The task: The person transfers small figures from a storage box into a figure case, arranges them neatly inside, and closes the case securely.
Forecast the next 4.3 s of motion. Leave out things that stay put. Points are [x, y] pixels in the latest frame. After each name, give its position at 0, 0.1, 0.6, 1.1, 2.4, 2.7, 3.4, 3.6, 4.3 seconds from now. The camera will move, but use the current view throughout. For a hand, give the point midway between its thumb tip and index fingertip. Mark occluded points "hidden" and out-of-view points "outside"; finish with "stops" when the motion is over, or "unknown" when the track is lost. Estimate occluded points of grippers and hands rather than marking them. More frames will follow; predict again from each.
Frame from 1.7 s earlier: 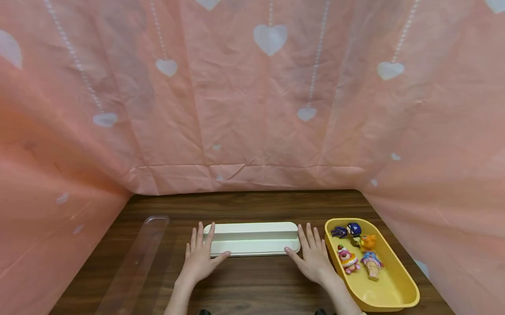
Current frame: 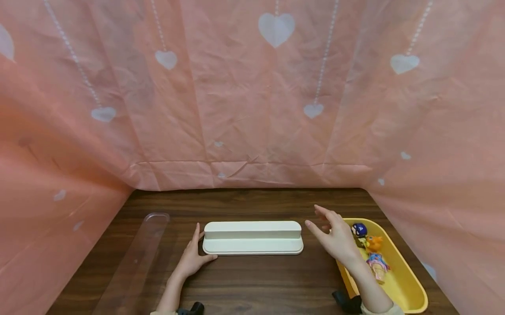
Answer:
blue Captain America figure: [357, 230] [357, 230] [357, 230] [357, 230] [353, 230] [352, 230] [352, 230] [352, 230] [353, 215]
right hand: [316, 213] [319, 211] [344, 201] [362, 205] [361, 226] [361, 227] [361, 227] [361, 226] [362, 212]

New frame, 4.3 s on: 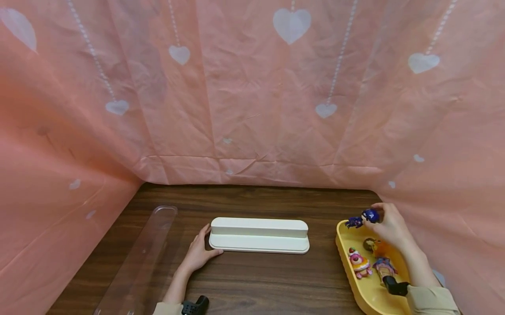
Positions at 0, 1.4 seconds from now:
blue Captain America figure: [364, 218] [341, 205]
right hand: [372, 215] [349, 204]

